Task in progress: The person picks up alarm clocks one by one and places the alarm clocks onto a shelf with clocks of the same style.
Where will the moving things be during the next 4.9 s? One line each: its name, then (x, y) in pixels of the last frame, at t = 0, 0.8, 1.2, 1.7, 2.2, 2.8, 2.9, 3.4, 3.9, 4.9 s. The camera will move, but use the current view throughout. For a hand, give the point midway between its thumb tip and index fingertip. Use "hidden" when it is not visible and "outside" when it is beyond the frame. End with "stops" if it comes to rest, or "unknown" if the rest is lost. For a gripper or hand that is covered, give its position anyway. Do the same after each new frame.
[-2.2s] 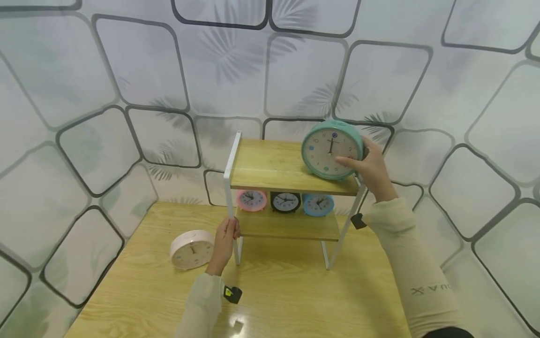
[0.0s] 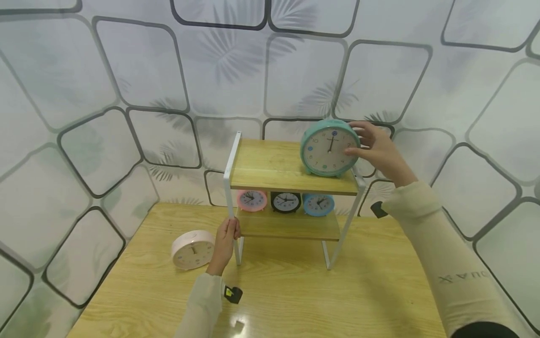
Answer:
left hand: (236, 224) (236, 225) (236, 224) (236, 224) (236, 225) (236, 225) (237, 224) (238, 223) (235, 216) (191, 236)
right hand: (344, 138) (347, 138) (347, 138) (343, 138) (355, 140) (374, 191) (370, 199) (347, 225) (343, 228) (341, 229)

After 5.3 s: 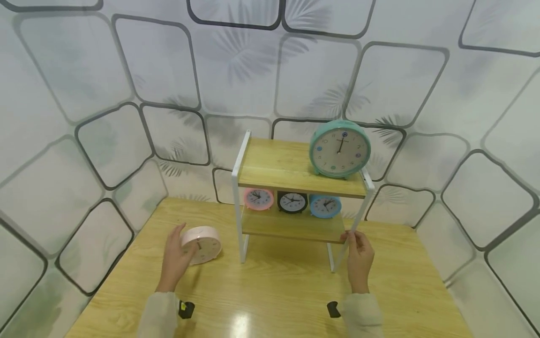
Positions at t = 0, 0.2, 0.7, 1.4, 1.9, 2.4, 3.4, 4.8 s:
left hand: (191, 233) (192, 234) (191, 242) (193, 249) (192, 252) (195, 255) stops

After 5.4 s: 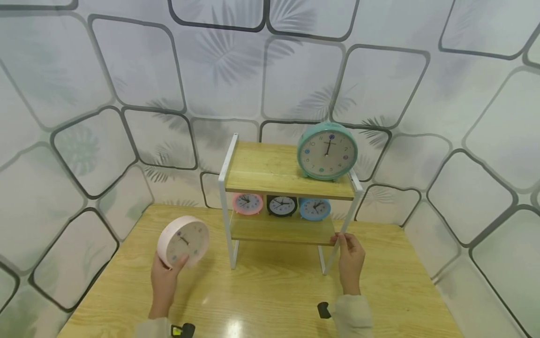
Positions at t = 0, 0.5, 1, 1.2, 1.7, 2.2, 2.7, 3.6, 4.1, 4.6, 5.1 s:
large pale pink alarm clock: (184, 243) (183, 221) (181, 200) (176, 190) (178, 154) (222, 137) (254, 141) (267, 150) stops
left hand: (179, 248) (179, 226) (175, 203) (171, 195) (175, 159) (215, 142) (245, 143) (259, 149) (253, 150) (258, 140) (259, 139)

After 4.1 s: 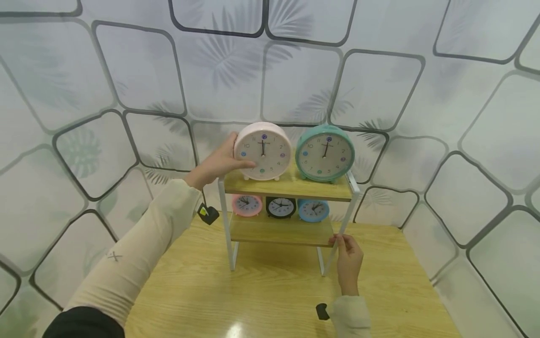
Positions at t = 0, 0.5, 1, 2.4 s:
left hand: (252, 152) (257, 142) (257, 141) unknown

